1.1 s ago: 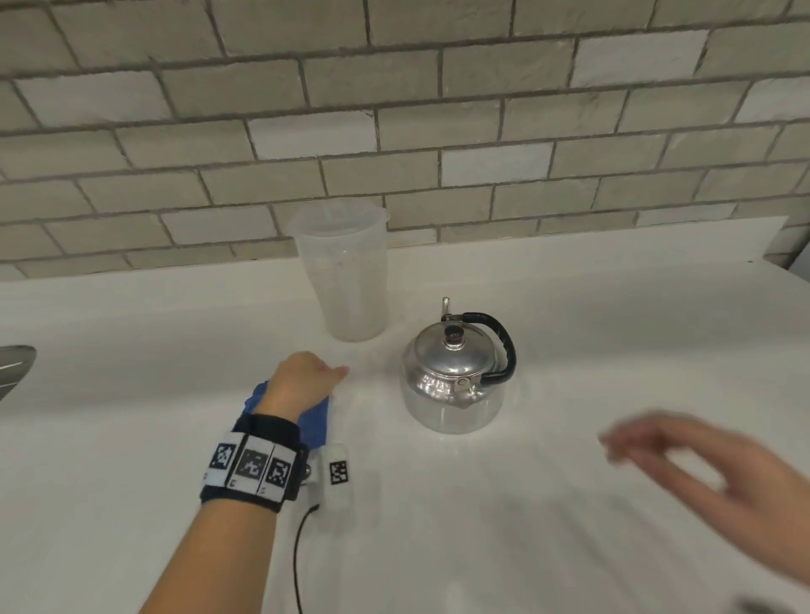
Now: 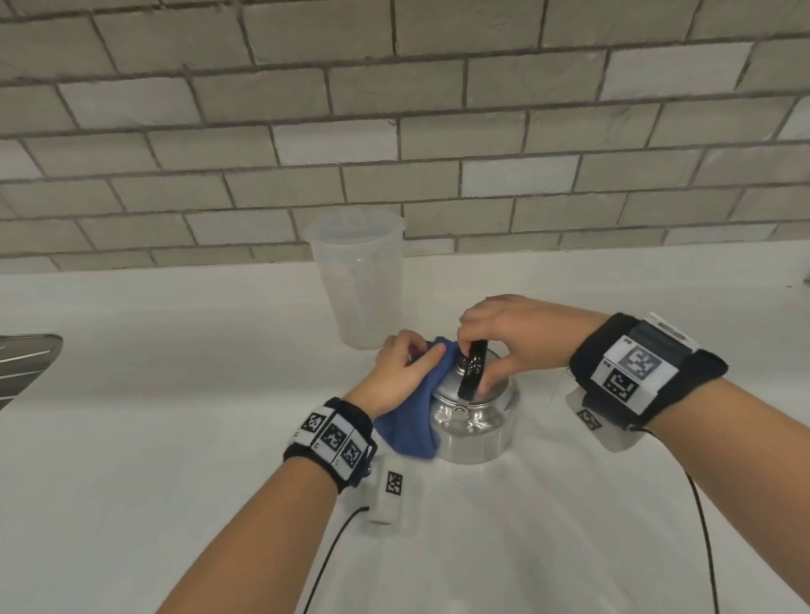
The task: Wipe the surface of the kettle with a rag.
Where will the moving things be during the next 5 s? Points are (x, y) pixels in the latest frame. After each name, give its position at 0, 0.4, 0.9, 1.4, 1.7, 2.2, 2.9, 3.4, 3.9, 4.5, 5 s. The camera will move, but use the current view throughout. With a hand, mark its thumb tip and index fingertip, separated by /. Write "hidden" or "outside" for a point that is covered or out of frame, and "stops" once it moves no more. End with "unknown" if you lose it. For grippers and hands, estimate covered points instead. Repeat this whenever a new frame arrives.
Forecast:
silver kettle with black handle: (473, 411) (467, 412) (447, 403) (449, 396) (452, 398) (456, 396) (442, 384) (454, 386) (447, 368) (448, 387) (444, 390)
blue rag: (415, 411) (423, 402) (413, 421) (428, 432) (420, 422) (425, 422) (391, 432) (419, 402) (416, 414) (344, 409) (321, 425)
left hand: (450, 349)/(436, 358) (423, 346)/(440, 356) (385, 366)/(401, 362) (397, 377)/(410, 376) (396, 367)/(415, 374) (404, 372)/(408, 369) (367, 385)/(383, 387) (400, 356)/(395, 347) (461, 408)/(439, 366) (309, 341)/(347, 364) (290, 422)/(302, 396)
right hand: (473, 392)/(469, 358) (447, 386)/(460, 355) (391, 353)/(428, 339) (408, 322)/(427, 328) (434, 307)/(447, 320) (474, 342)/(454, 342) (457, 344)/(443, 325) (413, 330)/(435, 314) (416, 331)/(422, 319) (418, 336)/(419, 323) (408, 333)/(412, 329)

